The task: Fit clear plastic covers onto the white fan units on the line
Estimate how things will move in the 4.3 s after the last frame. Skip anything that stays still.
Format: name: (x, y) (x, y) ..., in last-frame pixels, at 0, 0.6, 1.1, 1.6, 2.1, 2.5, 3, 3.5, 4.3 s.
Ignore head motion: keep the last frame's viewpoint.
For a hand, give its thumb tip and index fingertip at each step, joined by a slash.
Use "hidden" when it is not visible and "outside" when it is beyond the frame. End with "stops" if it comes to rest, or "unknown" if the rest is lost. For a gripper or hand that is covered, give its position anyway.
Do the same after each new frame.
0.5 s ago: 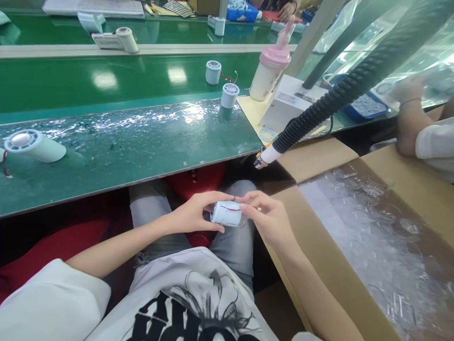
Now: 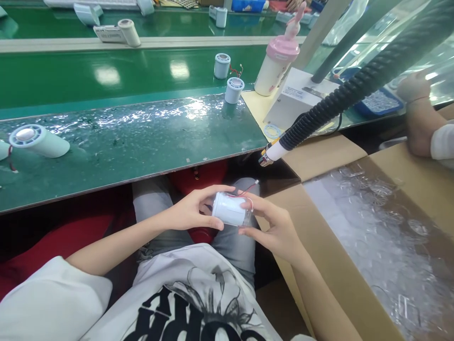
white fan unit: (229, 209) (230, 214) (228, 216) (228, 218) (230, 213) (244, 178) (241, 177) (244, 176) (230, 209)
clear plastic cover: (235, 210) (235, 215) (233, 217) (233, 219) (235, 215) (247, 182) (244, 181) (246, 179) (235, 210)
right hand: (239, 231)/(240, 206) (241, 232)/(243, 203) (242, 220)/(239, 203) (245, 206)/(239, 212) (243, 193)/(230, 223) (258, 177)/(240, 180) (256, 174)/(240, 178) (259, 174)/(242, 178) (250, 208)/(236, 199)

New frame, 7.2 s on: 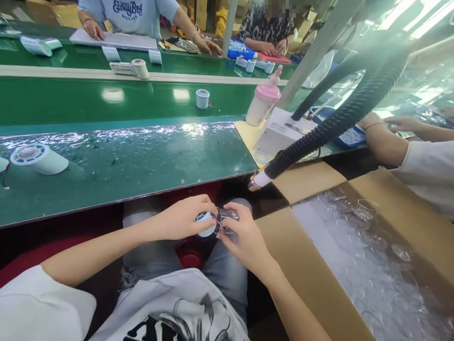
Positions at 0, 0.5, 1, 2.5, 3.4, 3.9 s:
white fan unit: (206, 224) (216, 230) (220, 229) (222, 238) (221, 239) (221, 232)
clear plastic cover: (228, 223) (226, 232) (225, 231) (227, 239) (226, 240) (226, 233)
left hand: (215, 222)/(217, 222) (217, 252)/(229, 218) (216, 244)/(226, 209) (212, 259)/(230, 219) (209, 258)/(230, 220) (215, 248)/(226, 214)
right hand: (220, 231)/(218, 230) (232, 225)/(239, 237) (229, 248)/(227, 229) (236, 231)/(231, 226) (235, 215)/(222, 249) (245, 220)/(221, 229)

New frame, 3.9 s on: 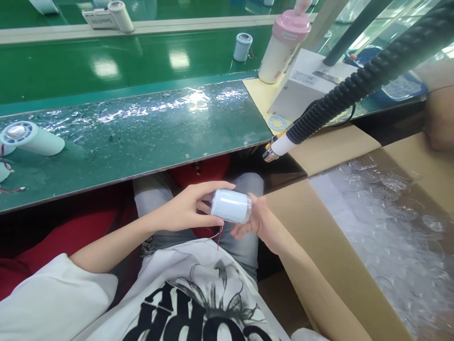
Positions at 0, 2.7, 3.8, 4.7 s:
white fan unit: (230, 206) (241, 42) stops
clear plastic cover: (235, 207) (241, 42) stops
white fan unit: (33, 138) (133, 153) (221, 204) (226, 208)
left hand: (225, 224)/(236, 188) (132, 151)/(147, 152) (224, 225)/(234, 192) (223, 231)/(237, 187)

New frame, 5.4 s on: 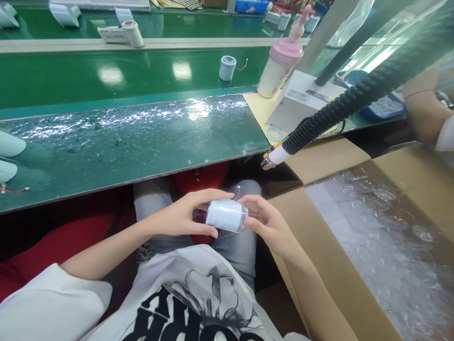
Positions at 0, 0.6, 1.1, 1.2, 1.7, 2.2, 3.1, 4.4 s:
white fan unit: (225, 215) (226, 218) (247, 180) (251, 178) (244, 173) (239, 190) (233, 223) (231, 217)
clear plastic cover: (231, 216) (231, 219) (249, 184) (253, 182) (246, 178) (244, 193) (241, 226) (236, 219)
left hand: (220, 237)/(235, 196) (217, 240)/(235, 199) (254, 180)/(255, 160) (261, 174)/(262, 158) (252, 172)/(252, 152) (236, 202)/(250, 172) (219, 248)/(250, 208) (228, 234)/(240, 200)
right hand: (241, 218)/(238, 205) (246, 204)/(238, 209) (261, 179)/(248, 183) (265, 175)/(250, 178) (256, 171)/(241, 174) (259, 199)/(256, 188) (261, 228)/(252, 212) (248, 232)/(250, 215)

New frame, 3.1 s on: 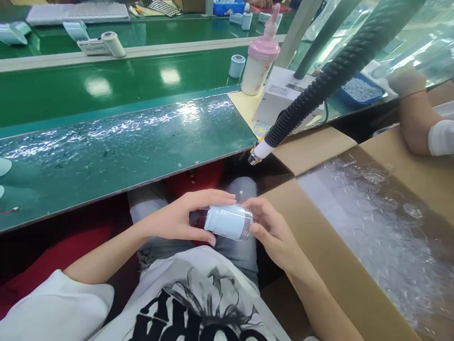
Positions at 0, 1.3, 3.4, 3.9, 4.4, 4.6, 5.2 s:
white fan unit: (226, 222) (224, 215) (177, 67) stops
clear plastic cover: (233, 224) (229, 217) (177, 67) stops
white fan unit: outside outside hidden outside (95, 181) (180, 205) (219, 201)
clear plastic cover: hidden hidden hidden hidden (220, 211) (214, 198) (232, 202)
left hand: (213, 247)/(238, 204) (219, 232)/(229, 198) unknown
right hand: (249, 223)/(242, 209) (240, 229)/(238, 212) unknown

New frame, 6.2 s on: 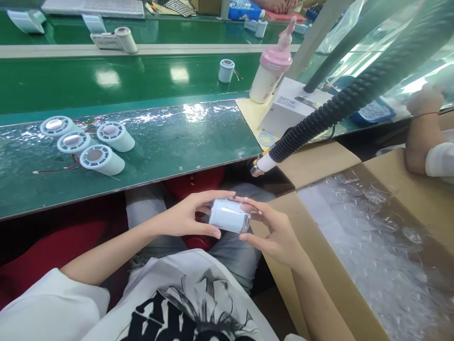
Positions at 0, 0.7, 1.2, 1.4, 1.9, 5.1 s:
white fan unit: (228, 216) (226, 219) (225, 221) (225, 223) (226, 225) (181, 62)
clear plastic cover: (233, 218) (232, 221) (230, 223) (231, 225) (231, 226) (181, 62)
white fan unit: (102, 159) (102, 159) (102, 159) (102, 159) (102, 159) (135, 205)
left hand: (222, 236)/(236, 194) (217, 241)/(236, 201) (216, 240)/(236, 203) (215, 244)/(236, 205) (214, 244)/(237, 209) (134, 194)/(151, 187)
right hand: (240, 234)/(239, 201) (243, 228)/(240, 207) (244, 214)/(238, 212) (246, 209)/(237, 216) (240, 204)/(223, 231) unknown

